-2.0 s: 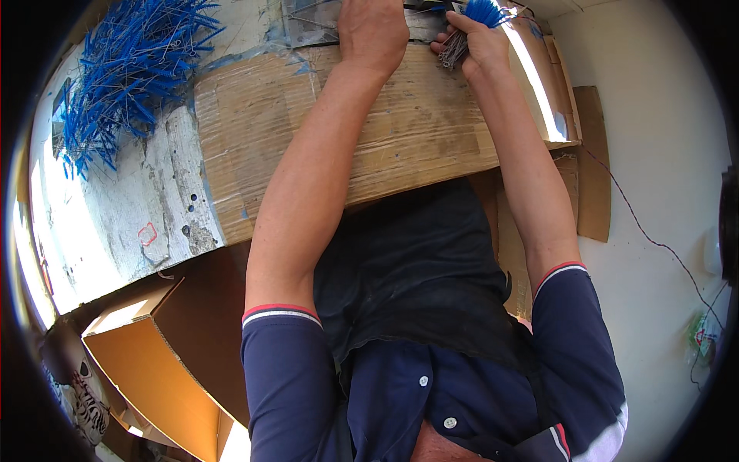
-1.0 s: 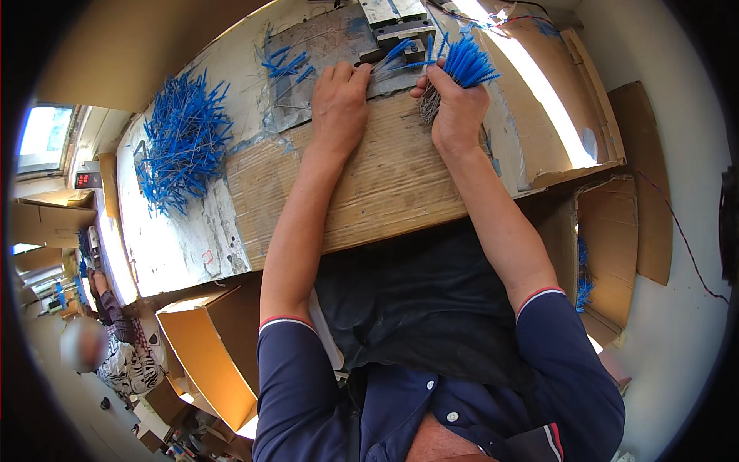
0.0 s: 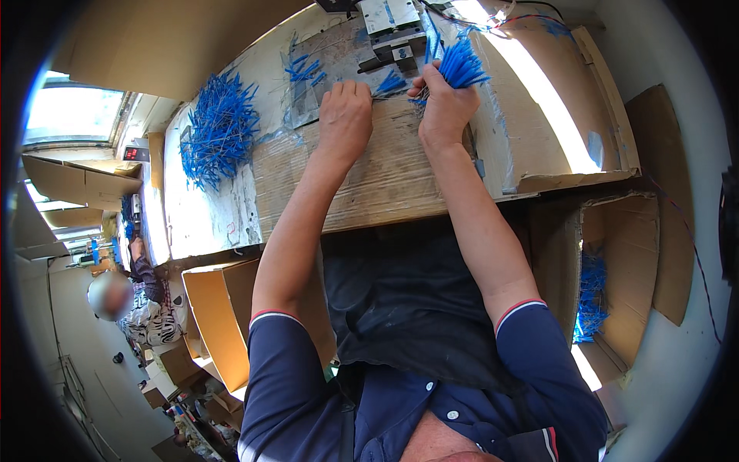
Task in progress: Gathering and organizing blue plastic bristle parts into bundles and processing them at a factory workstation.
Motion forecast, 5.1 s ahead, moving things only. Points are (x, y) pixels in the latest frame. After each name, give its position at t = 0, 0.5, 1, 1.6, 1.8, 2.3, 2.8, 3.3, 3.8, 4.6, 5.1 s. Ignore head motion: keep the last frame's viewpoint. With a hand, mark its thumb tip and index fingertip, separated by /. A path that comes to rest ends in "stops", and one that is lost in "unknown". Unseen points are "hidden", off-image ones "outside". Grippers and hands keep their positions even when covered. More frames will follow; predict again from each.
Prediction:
large bundle of blue-tipped wire parts: (454, 74) (451, 69) (443, 70) (404, 84) (410, 77) (403, 85) (420, 80) (415, 84) (425, 84) (432, 54) (435, 60)
small bunch of blue-tipped wire parts: (386, 85) (395, 105) (368, 104) (375, 104) (370, 100) (373, 110) (325, 117) (309, 82) (353, 62) (343, 59) (380, 65)
left hand: (363, 102)/(364, 98) (367, 121)/(373, 114) (369, 116)/(378, 120) (377, 112)/(384, 118) (369, 113)/(378, 117) (375, 119)/(383, 123) (336, 122)/(323, 130) (325, 88)/(320, 91) (369, 65)/(379, 71) (345, 60)/(350, 60) (372, 75)/(369, 62)
right hand: (428, 65)/(431, 65) (423, 65)/(426, 64) (426, 66)/(429, 67) (385, 86)/(390, 86) (386, 83)/(389, 84) (376, 96)/(381, 95) (395, 85)/(401, 84) (391, 92)/(395, 89) (399, 95)/(405, 90) (415, 71)/(421, 72) (412, 66)/(422, 65)

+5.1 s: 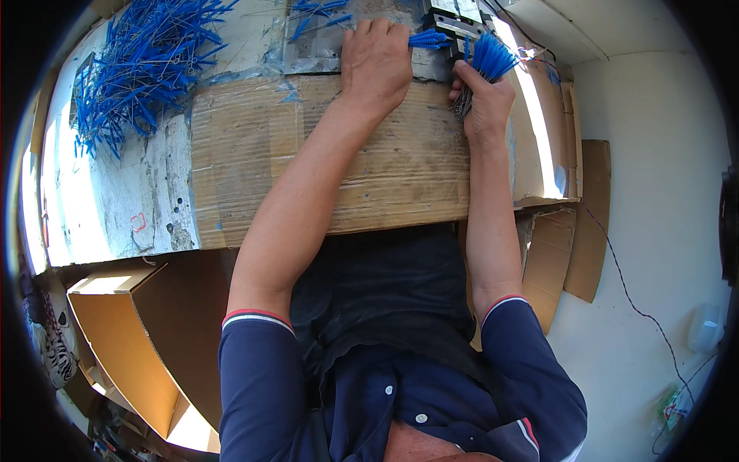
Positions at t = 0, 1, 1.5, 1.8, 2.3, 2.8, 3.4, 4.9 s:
small bunch of blue-tipped wire parts: (420, 40) (397, 21) (421, 32) (423, 39) (415, 28) (416, 24) (428, 36) (416, 27)
left hand: (405, 45)/(409, 30) (383, 31)/(379, 18) (398, 38)/(398, 29) (403, 45)/(404, 38) (398, 38)/(394, 34) (401, 33)/(395, 28) (407, 43)/(407, 36) (395, 33)/(397, 24)
right hand: (458, 60)/(465, 63) (453, 61)/(458, 64) (456, 57)/(457, 62) (462, 63)/(467, 63) (459, 71)/(465, 72) (452, 68)/(453, 75) (459, 64)/(459, 65) (453, 64)/(455, 70)

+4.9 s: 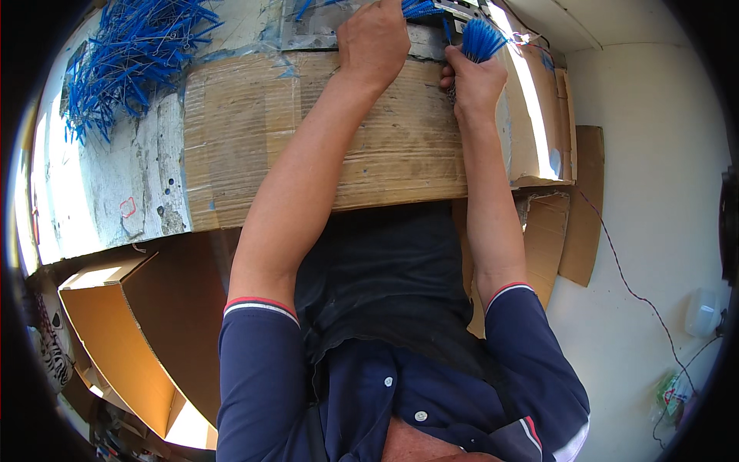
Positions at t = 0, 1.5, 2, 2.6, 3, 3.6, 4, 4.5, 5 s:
small bunch of blue-tipped wire parts: (415, 8) (427, 16) (442, 12) (410, 2) (412, 5) (416, 8) (429, 15) (427, 11) (418, 9)
left hand: (394, 14)/(396, 5) (405, 26)/(405, 20) (443, 24)/(432, 22) (413, 7)/(414, 2) (407, 5)/outside (397, 9)/outside (403, 18)/(407, 12) (400, 16)/(402, 11) (393, 12)/(399, 3)
right hand: (450, 45)/(451, 52) (461, 54)/(463, 49) (439, 56)/(446, 50) (448, 49)/(456, 50) (444, 40)/(455, 43) (449, 38)/(456, 40) (458, 42)/(462, 42) (452, 47)/(458, 51) (449, 41)/(454, 46)

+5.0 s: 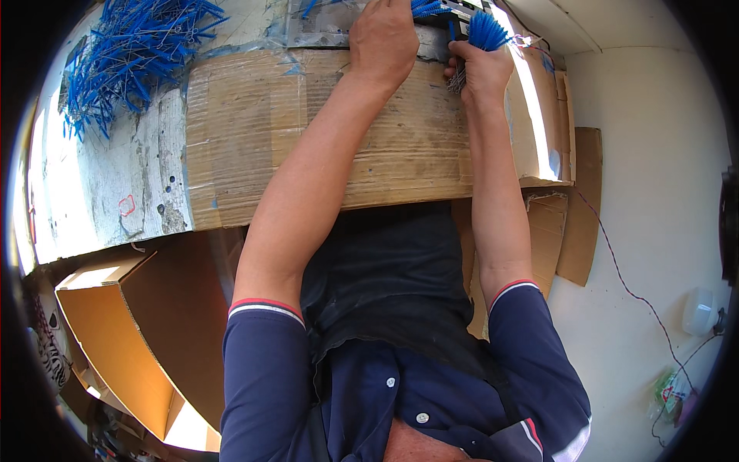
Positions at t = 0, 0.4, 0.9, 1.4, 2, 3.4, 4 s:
large bundle of blue-tipped wire parts: (482, 42) (480, 40) (478, 47) (496, 68) (491, 51) (517, 65) (494, 58)
small bunch of blue-tipped wire parts: (424, 8) (429, 13) (442, 22) (421, 4) (414, 20) (442, 42) (410, 14)
left hand: (399, 11)/(405, 2) (403, 12)/(410, 2) (425, 28)/(422, 25) (421, 21)/(417, 17) (431, 39)/(435, 40) (441, 62)/(427, 59) (439, 31)/(436, 38)
right hand: (453, 40)/(457, 46) (453, 34)/(458, 37) (455, 29)/(456, 30) (482, 41)/(476, 48) (473, 33)/(469, 36) (513, 44)/(499, 54) (473, 44)/(470, 45)

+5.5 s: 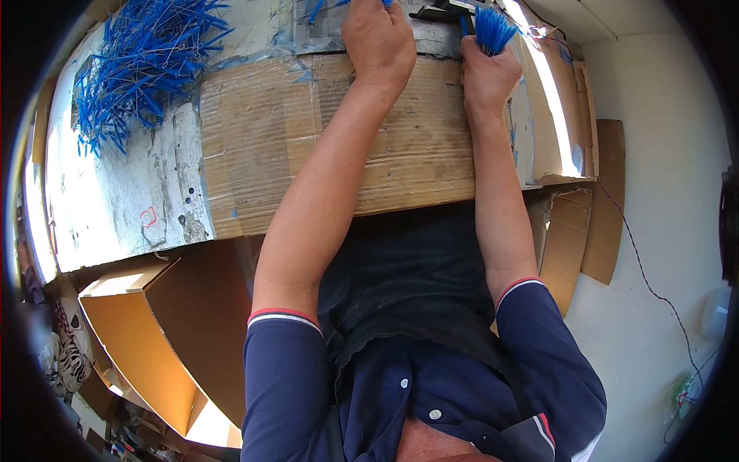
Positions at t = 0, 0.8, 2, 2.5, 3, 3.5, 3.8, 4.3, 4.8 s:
large bundle of blue-tipped wire parts: (490, 40) (502, 53) (490, 42) (501, 53) (494, 45) (493, 42) (486, 42) (491, 52) (494, 60)
small bunch of blue-tipped wire parts: (386, 3) (440, 17) (435, 14) (446, 19) hidden hidden hidden (445, 20) (433, 27)
left hand: outside (418, 27)/(419, 17) (411, 9)/outside (417, 20)/(421, 20) (396, 7)/(394, 1) (396, 2)/outside (413, 11)/(413, 4) (420, 24)/(421, 18) (409, 35)/(415, 31)
right hand: (468, 37)/(473, 48) (477, 44)/(480, 44) (465, 35)/(466, 40) (477, 48)/(479, 47) (470, 46)/(465, 52) (469, 41)/(464, 48) (462, 30)/(458, 36) (471, 39)/(466, 41) (478, 44)/(475, 46)

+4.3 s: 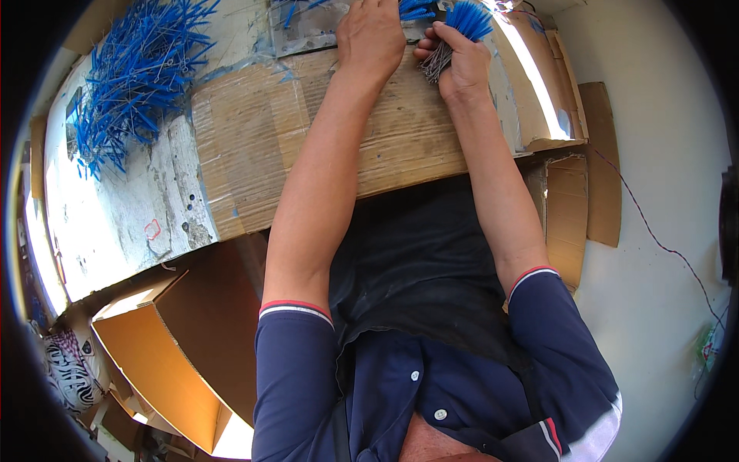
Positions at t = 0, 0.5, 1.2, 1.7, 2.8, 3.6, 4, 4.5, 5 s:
small bunch of blue-tipped wire parts: (412, 8) (402, 17) (395, 54) (406, 72) (377, 47) (372, 58) (376, 65) (360, 67) (234, 23)
left hand: (389, 15)/(390, 9) (380, 27)/(385, 23) (401, 68)/(398, 68) (393, 85)/(396, 73) (388, 61)/(378, 60) (378, 64)/(366, 61) (380, 71)/(369, 74) (366, 76)/(355, 79) (266, 0)/(276, 2)
right hand: (440, 22)/(435, 24) (446, 25)/(444, 27) (445, 21)/(436, 21) (434, 22)/(433, 29) (455, 25)/(442, 16) (442, 28)/(436, 26) (440, 30)/(439, 30) (419, 35)/(418, 30) (426, 33)/(425, 25)

